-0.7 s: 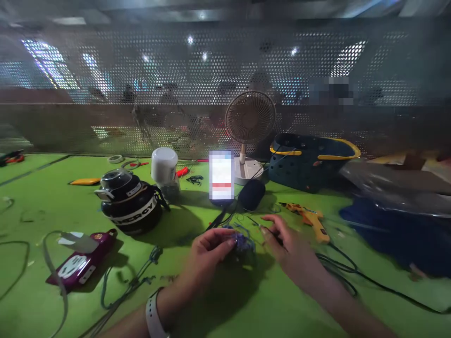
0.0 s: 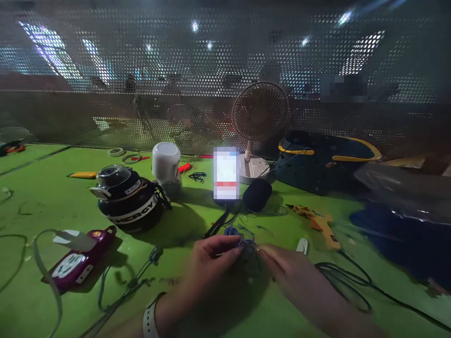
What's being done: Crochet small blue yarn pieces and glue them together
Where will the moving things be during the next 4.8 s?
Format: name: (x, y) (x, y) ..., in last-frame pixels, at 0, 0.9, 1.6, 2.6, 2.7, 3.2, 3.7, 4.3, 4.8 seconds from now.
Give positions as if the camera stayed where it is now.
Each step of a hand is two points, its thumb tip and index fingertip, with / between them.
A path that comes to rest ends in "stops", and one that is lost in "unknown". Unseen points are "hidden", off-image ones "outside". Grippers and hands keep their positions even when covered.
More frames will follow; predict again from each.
small blue crocheted yarn piece: (246, 247) (247, 248) (249, 254) (245, 251) (246, 251) (248, 253) stops
crochet hook with dark green handle: (262, 251) (260, 249) (269, 254) (279, 308) stops
white thread snips: (302, 249) (302, 249) (302, 249) (302, 249) (302, 249) (301, 256) (271, 255) (272, 259) (273, 262)
left hand: (242, 249)/(242, 239) (244, 253)/(243, 244) (249, 264)/(247, 248) (235, 237)/(231, 233) (239, 243)/(235, 238) (242, 247)/(239, 243) (250, 255)/(244, 248) (253, 265)/(250, 260) (257, 268)/(252, 265)
right hand: (258, 250)/(258, 267) (255, 251)/(251, 261) (252, 256)/(249, 259) (275, 300)/(264, 282) (299, 278)/(286, 269) (313, 255)/(307, 256) (264, 250)/(265, 265) (260, 257)/(274, 275) (259, 261)/(277, 278)

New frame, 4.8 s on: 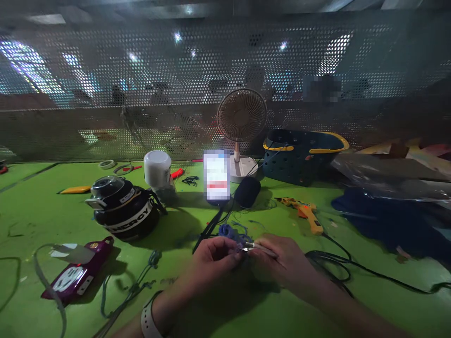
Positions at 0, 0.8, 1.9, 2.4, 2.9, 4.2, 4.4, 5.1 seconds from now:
small blue crocheted yarn piece: (241, 244) (243, 244) (244, 243) (241, 240) (238, 239) (235, 237) stops
crochet hook with dark green handle: (265, 287) (265, 287) (265, 287) (265, 287) (259, 285) (263, 255) stops
white thread snips: (261, 248) (264, 234) (262, 243) (265, 238) stops
left hand: (246, 255)/(243, 254) (241, 248)/(237, 246) (242, 250)/(242, 241) (238, 242)/(233, 224) (231, 236)/(225, 216) (229, 234)/(227, 222) (230, 237)/(229, 225) (230, 239)/(227, 228)
right hand: (249, 249)/(267, 263) (255, 234)/(260, 246) (245, 254)/(248, 252) (257, 243)/(267, 250) (266, 297)/(257, 291) (250, 249)/(245, 251) (244, 251)/(240, 254) (246, 254)/(239, 255)

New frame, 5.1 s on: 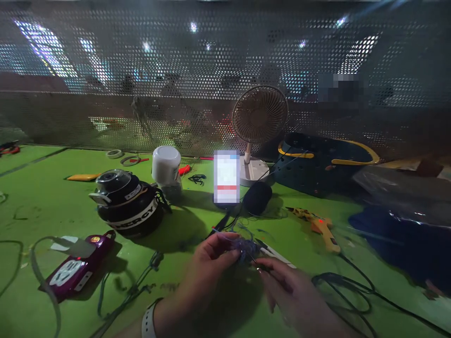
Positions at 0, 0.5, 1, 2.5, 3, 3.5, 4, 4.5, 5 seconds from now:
right hand: (256, 270)/(246, 268) (258, 269)/(247, 265) (258, 268)/(247, 263) (263, 267)/(250, 259) (257, 272)/(247, 261) (257, 271)/(248, 260) (257, 272)/(248, 261) (259, 272)/(248, 260) (261, 272)/(251, 258)

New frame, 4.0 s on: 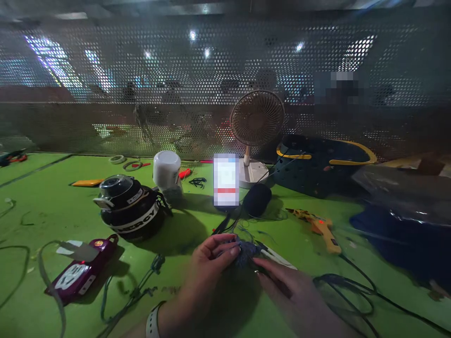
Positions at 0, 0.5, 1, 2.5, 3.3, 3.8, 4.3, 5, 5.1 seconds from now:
crochet hook with dark green handle: (271, 277) (269, 278) (267, 277) (269, 278) (275, 282) (279, 288) (277, 284) (274, 276) (274, 267)
left hand: (239, 247)/(233, 237) (240, 250)/(235, 240) (239, 248)/(235, 238) (240, 257)/(243, 242) (238, 263)/(246, 250) (233, 268)/(243, 257) (241, 261)/(240, 245) (238, 251)/(237, 241) (239, 252)/(237, 241)
right hand: (257, 274)/(248, 263) (259, 273)/(248, 262) (260, 273)/(250, 259) (262, 275)/(248, 269) (263, 282)/(250, 274) (266, 288)/(254, 283) (269, 284)/(256, 270) (271, 278)/(260, 265) (273, 273)/(261, 259)

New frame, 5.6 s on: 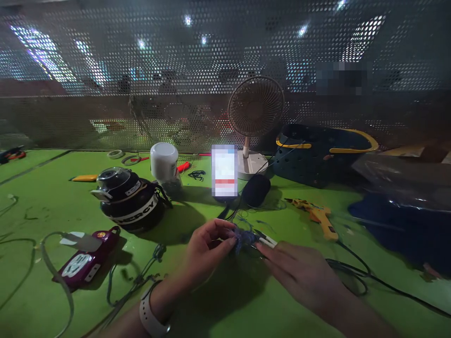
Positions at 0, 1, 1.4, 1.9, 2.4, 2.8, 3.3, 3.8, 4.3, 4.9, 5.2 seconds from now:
crochet hook with dark green handle: (268, 257) (272, 261) (268, 260) (270, 253) (273, 250) (272, 251) (269, 262) (272, 262) (276, 268) (277, 257) (264, 256)
left hand: (238, 240)/(235, 230) (241, 244)/(239, 233) (245, 248)/(241, 235) (241, 240)/(236, 231) (238, 239)/(235, 231) (237, 240)/(236, 234) (250, 259)/(249, 247) (248, 255)/(243, 244) (245, 253)/(244, 244) (244, 252)/(243, 243) (235, 244)/(232, 234)
right hand: (267, 260)/(256, 247) (270, 261)/(255, 251) (265, 271)/(252, 261) (272, 259)/(258, 248) (277, 251)/(263, 240) (273, 253)/(261, 243) (252, 257)/(262, 274) (258, 264)/(261, 267) (260, 265)/(261, 276) (265, 257)/(267, 272) (261, 250)/(268, 272)

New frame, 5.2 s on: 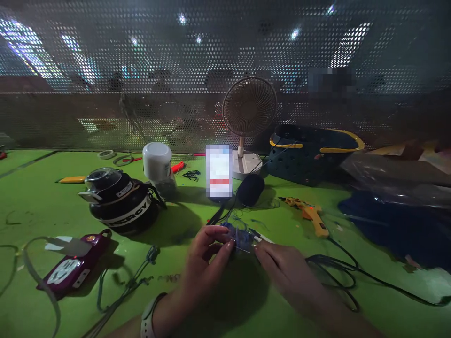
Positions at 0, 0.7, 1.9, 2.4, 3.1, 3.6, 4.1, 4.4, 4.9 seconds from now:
small blue crocheted yarn piece: (241, 239) (239, 238) (240, 238) (240, 237) (243, 243) (241, 241) (238, 238) (244, 243) (247, 251)
crochet hook with dark green handle: (258, 254) (269, 252) (269, 253) (269, 253) (262, 263) (254, 301) (284, 236) (263, 252) (262, 247)
left hand: (229, 243)/(226, 233) (227, 240)/(224, 232) (228, 241)/(225, 234) (228, 241)/(226, 235) (235, 247)/(234, 238) (235, 248)/(233, 238) (226, 237)/(223, 229) (238, 253)/(238, 242) (248, 264)/(244, 248)
right hand: (255, 249)/(261, 269) (256, 245)/(266, 267) (256, 246)/(263, 268) (256, 247)/(263, 267) (253, 257)/(264, 278) (248, 302)/(263, 300) (267, 235)/(277, 249) (247, 244)/(249, 255) (250, 242)/(249, 255)

